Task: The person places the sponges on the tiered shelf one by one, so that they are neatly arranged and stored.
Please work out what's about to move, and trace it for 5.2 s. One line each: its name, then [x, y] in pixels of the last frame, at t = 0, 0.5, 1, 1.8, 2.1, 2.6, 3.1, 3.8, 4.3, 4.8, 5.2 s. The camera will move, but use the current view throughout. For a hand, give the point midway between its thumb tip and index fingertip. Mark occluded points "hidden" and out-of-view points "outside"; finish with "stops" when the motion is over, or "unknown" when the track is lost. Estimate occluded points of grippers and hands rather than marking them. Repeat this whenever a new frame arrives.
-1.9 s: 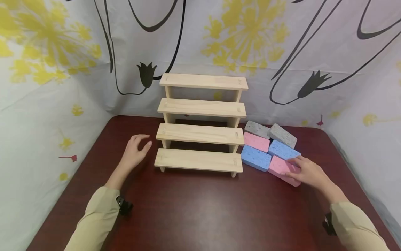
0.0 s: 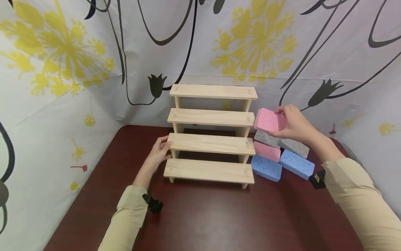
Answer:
pink sponge: [271, 122] [255, 110] [231, 104] [206, 84] [198, 82] [194, 87] stops
right hand: [277, 124] [261, 112] [236, 104] [209, 85] [202, 83] [196, 86] [198, 88] [197, 88] [199, 90] [245, 99] [272, 114]

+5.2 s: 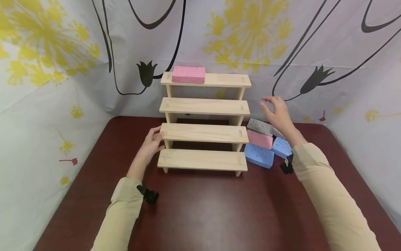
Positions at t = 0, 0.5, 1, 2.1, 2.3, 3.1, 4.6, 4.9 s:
blue sponge: [259, 156] [259, 156] [259, 155] [269, 139] [269, 132] [265, 99] [222, 71] [223, 73]
right hand: [265, 102] [264, 145] [262, 156] [274, 141] [275, 134] [272, 97] [224, 70] [225, 71]

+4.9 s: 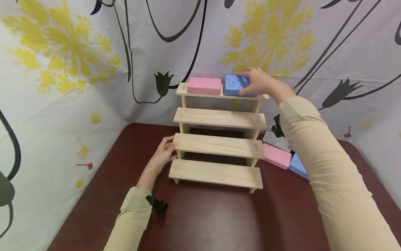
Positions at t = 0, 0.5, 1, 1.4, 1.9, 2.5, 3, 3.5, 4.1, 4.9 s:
blue sponge: [300, 167] [300, 167] [300, 167] [300, 167] [300, 167] [309, 176] [310, 170] [305, 150] [285, 127] [248, 113]
right hand: [241, 83] [243, 88] [261, 96] [277, 110] [298, 148] [303, 164] [306, 160] [301, 143] [283, 122] [248, 111]

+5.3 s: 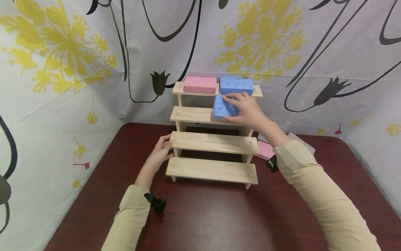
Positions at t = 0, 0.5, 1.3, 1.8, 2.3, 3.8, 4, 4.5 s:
blue sponge: [227, 108] [206, 107] [194, 111] [196, 111] stops
right hand: [226, 109] [205, 106] [193, 111] [200, 113] [231, 116] [273, 156] [273, 156] [279, 147]

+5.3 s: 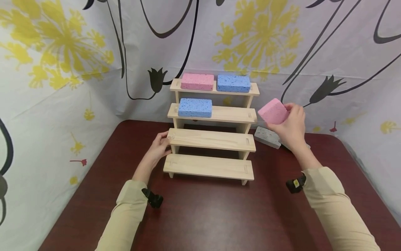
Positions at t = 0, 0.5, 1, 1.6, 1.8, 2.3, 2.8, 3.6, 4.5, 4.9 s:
pink sponge: [274, 114] [254, 103] [237, 103] [234, 106] [232, 107] [229, 108] stops
right hand: [280, 115] [260, 103] [243, 103] [237, 107] [235, 108] [233, 109] [232, 110] [246, 111] [282, 129] [296, 141]

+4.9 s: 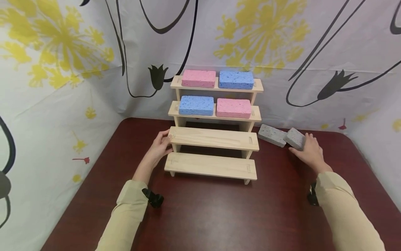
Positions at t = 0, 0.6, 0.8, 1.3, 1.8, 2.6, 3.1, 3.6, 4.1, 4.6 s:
gray sponge: [298, 140] [297, 142] [297, 143] [298, 140] [290, 129] [258, 125] [226, 133] [205, 132] [192, 133] [192, 134]
right hand: [302, 139] [302, 141] [302, 144] [302, 141] [296, 131] [263, 127] [230, 135] [209, 134] [196, 134] [194, 136]

